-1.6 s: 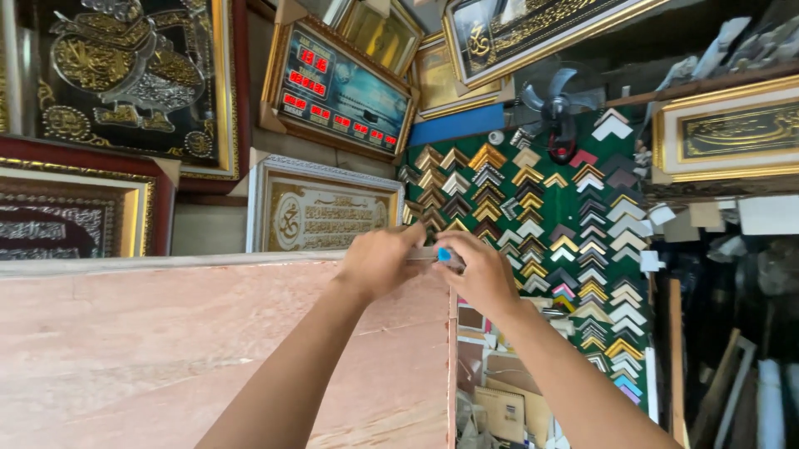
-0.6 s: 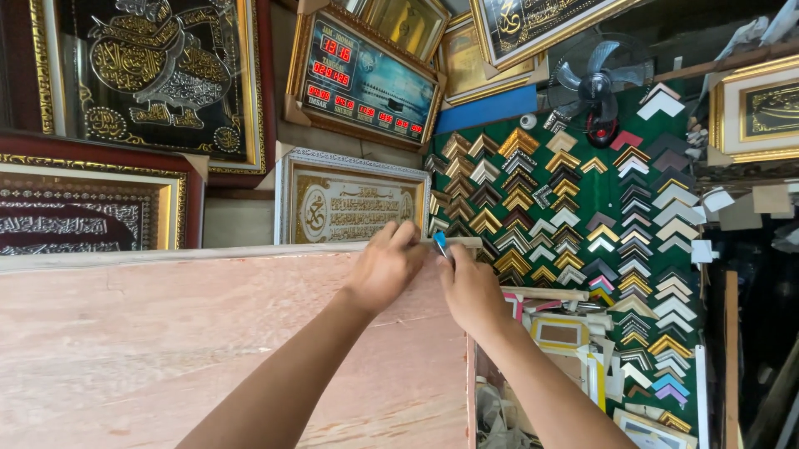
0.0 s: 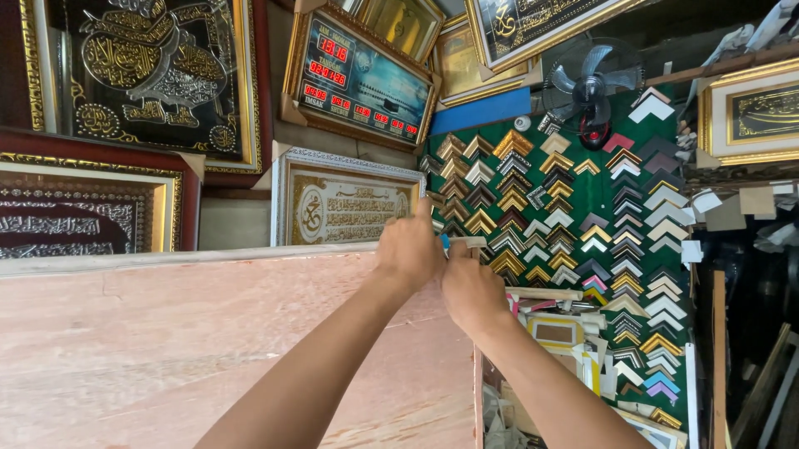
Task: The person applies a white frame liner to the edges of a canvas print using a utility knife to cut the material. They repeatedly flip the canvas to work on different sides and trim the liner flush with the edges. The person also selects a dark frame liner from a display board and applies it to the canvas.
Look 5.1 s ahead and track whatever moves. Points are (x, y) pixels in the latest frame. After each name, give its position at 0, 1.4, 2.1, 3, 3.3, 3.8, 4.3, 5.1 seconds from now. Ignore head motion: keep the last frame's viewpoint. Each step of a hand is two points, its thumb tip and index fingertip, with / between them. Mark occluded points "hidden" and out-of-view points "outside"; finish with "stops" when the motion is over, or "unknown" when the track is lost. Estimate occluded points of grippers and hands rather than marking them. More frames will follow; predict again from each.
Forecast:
landscape canvas on plywood board: (247, 355) (230, 378) outside outside outside hidden hidden outside
blue utility knife: (446, 246) (478, 285) (518, 329) (385, 400) (129, 443) hidden hidden outside
left hand: (438, 241)/(431, 212) (133, 306)/(109, 258) (113, 342)/(80, 275) outside/(231, 430) outside unknown
right hand: (454, 267)/(454, 264) (447, 281)/(455, 286) (479, 303)/(489, 311) (312, 314)/(338, 266) outside/(62, 265) unknown

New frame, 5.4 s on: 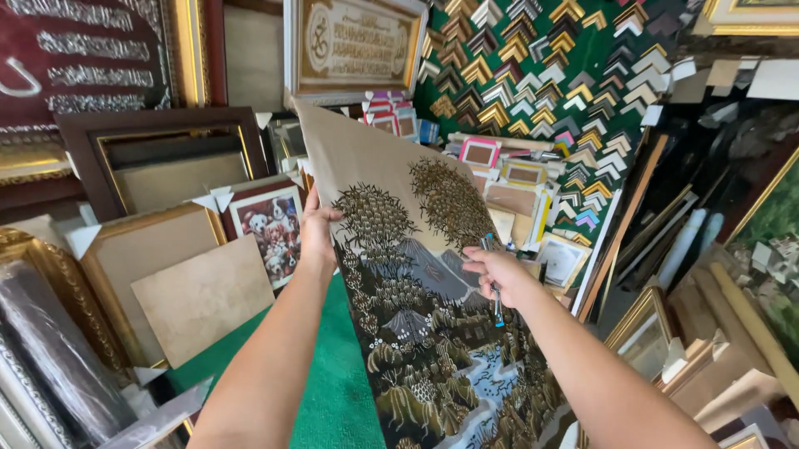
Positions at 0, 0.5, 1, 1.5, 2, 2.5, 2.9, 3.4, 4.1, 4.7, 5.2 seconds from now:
landscape canvas on plywood board: (431, 299) (393, 337) (401, 369) (415, 382) (420, 386) (434, 373) (448, 334) (428, 294) (390, 213) (387, 188) (385, 197)
blue utility knife: (494, 284) (440, 316) (430, 383) outside outside outside (474, 427) (481, 337) (434, 140) (423, 121) (470, 111)
left hand: (335, 218)/(315, 183) (315, 304)/(301, 281) (304, 401)/(291, 384) outside outside outside (390, 397)/(378, 354) (371, 323)/(391, 315) (358, 142)/(362, 129) (347, 115)/(351, 107) (354, 137)/(348, 113)
right hand: (473, 254)/(468, 251) (422, 295)/(420, 293) (415, 359)/(411, 356) outside outside outside (463, 367)/(455, 376) (465, 330)/(458, 324) (410, 137)/(409, 125) (411, 122)/(404, 101) (470, 130)/(463, 116)

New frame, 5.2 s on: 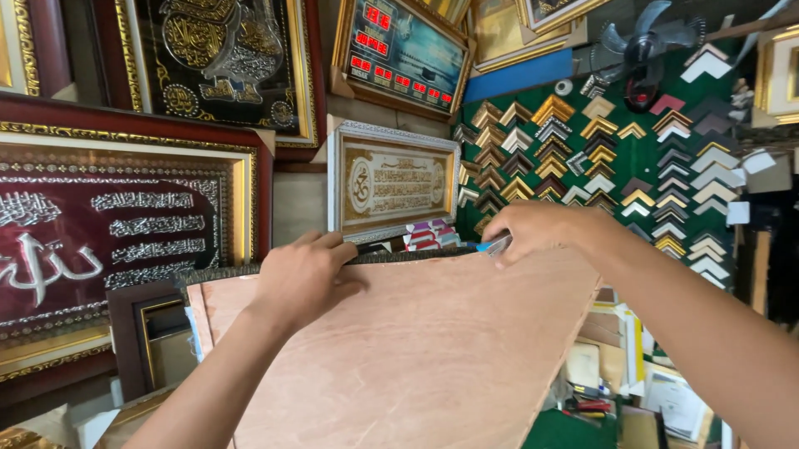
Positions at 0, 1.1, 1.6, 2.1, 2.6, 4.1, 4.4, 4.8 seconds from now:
landscape canvas on plywood board: (399, 362) outside outside outside outside outside outside outside
blue utility knife: (494, 246) outside hidden outside outside outside (564, 443) (523, 334)
left hand: (357, 291)/(349, 265) outside outside unknown
right hand: (497, 267)/(487, 251) outside outside outside outside outside (575, 442)/(561, 424) (511, 342)/(498, 305)

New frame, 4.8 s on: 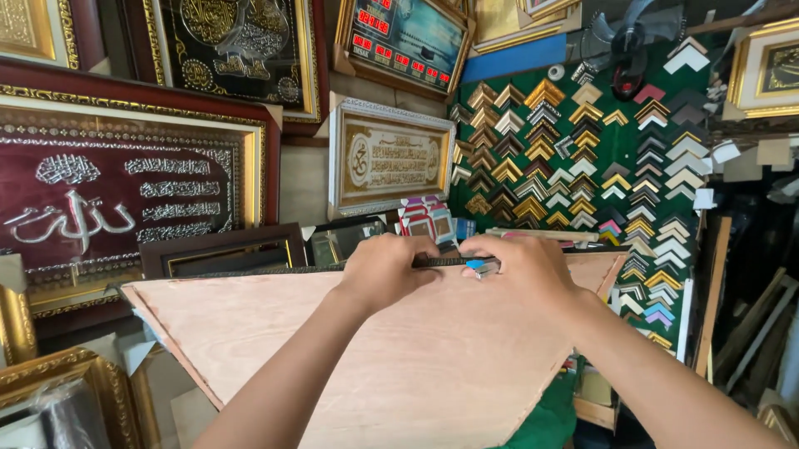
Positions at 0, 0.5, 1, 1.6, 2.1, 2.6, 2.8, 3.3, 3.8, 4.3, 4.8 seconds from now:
landscape canvas on plywood board: (393, 355) (388, 328) (392, 308) (394, 302) (398, 301) (385, 301) (385, 297) (410, 269) (385, 282) (392, 297) (388, 299)
blue utility knife: (479, 267) (476, 245) (474, 239) (479, 232) (477, 242) (464, 233) (492, 216) (582, 190) (554, 194) (455, 217) (454, 221)
left hand: (432, 279)/(432, 260) (430, 241)/(430, 242) (432, 229)/(431, 230) (424, 233)/(426, 202) (424, 226)/(425, 223) (428, 227)/(427, 221) (429, 225)/(430, 220) (432, 208)/(435, 208) (421, 214)/(422, 207) (424, 221)/(424, 213) (423, 221)/(421, 218)
right hand: (471, 273)/(463, 246) (463, 235)/(458, 235) (458, 221)/(456, 224) (461, 216)/(457, 223) (463, 220)/(459, 226) (456, 215)/(459, 217) (481, 223)/(469, 182) (569, 211)/(587, 208) (546, 210)/(539, 182) (441, 215)/(436, 203) (443, 207)/(437, 212)

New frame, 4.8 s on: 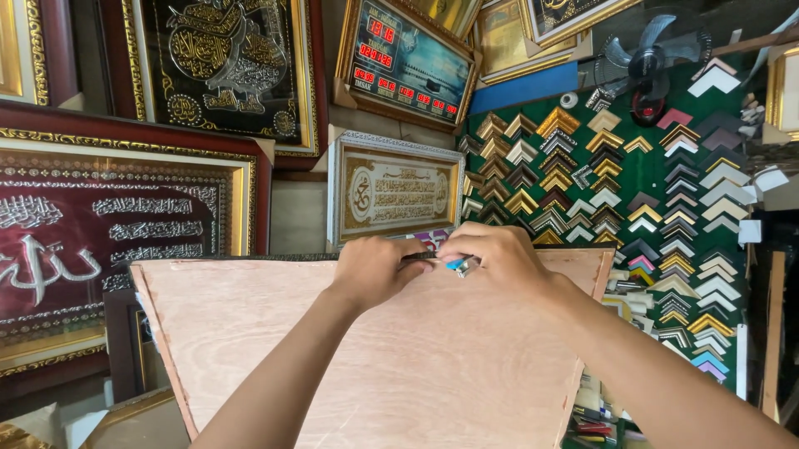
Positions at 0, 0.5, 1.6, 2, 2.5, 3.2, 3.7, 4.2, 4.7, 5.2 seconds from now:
landscape canvas on plywood board: (377, 368) (377, 359) (359, 365) (350, 365) (339, 366) (343, 371) (351, 364) (368, 364) (363, 366) (359, 370)
blue utility knife: (459, 266) (465, 263) (464, 285) (439, 260) (441, 257) (480, 249) (446, 295) (439, 288) (421, 256) (428, 259)
left hand: (422, 265)/(421, 261) (426, 265)/(416, 257) (417, 252)/(417, 250) (419, 255)/(420, 247) (416, 256)/(422, 247) (425, 262)/(425, 250) (395, 251)/(391, 257) (394, 246)/(398, 252) (397, 250)/(402, 244) (400, 253)/(403, 246)
right hand: (446, 249)/(438, 255) (446, 244)/(440, 252) (455, 273)/(455, 265) (432, 268)/(447, 268) (448, 270)/(458, 268) (462, 258)/(467, 256) (443, 235)/(440, 263) (431, 256)/(429, 255) (415, 264)/(430, 274) (425, 271)/(442, 273)

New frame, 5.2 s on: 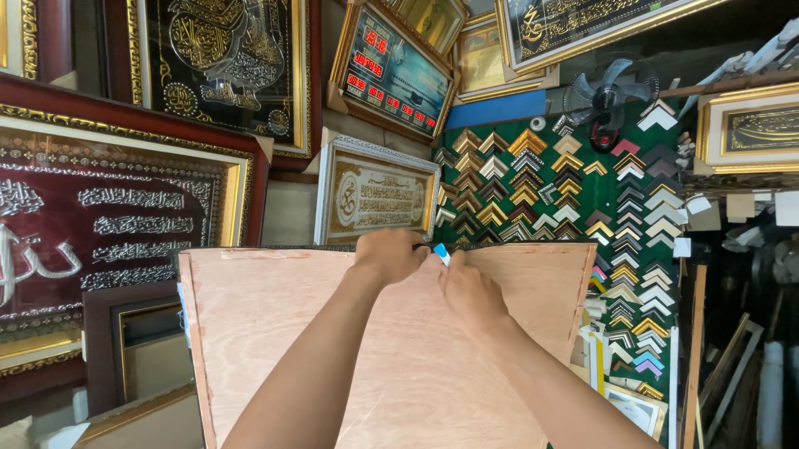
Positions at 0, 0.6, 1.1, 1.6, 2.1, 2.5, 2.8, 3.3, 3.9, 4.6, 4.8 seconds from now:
landscape canvas on plywood board: (381, 362) (376, 365) (383, 380) (407, 391) (436, 380) (431, 360) (437, 352) (413, 349) (425, 342) (415, 350) (417, 347)
blue utility knife: (444, 257) (450, 255) (556, 270) (566, 249) (558, 239) (572, 243) (570, 264) (562, 252) (571, 261) (556, 258) (554, 256)
left hand: (425, 249)/(422, 244) (427, 251)/(425, 250) (449, 256)/(431, 254) (514, 279)/(491, 269) (527, 264)/(515, 263) (522, 262)/(507, 257) (513, 261)/(508, 239) (506, 245)/(505, 246) (520, 248)/(517, 249) (509, 251)/(519, 248) (503, 251)/(509, 236)
right hand: (443, 268)/(455, 271) (452, 265)/(459, 264) (556, 277)/(534, 244) (576, 261)/(557, 251) (560, 261)/(547, 242) (569, 252)/(564, 244) (575, 251)/(571, 256) (551, 242)/(549, 244) (558, 251)/(551, 246) (547, 246)/(540, 247) (547, 244)/(540, 248)

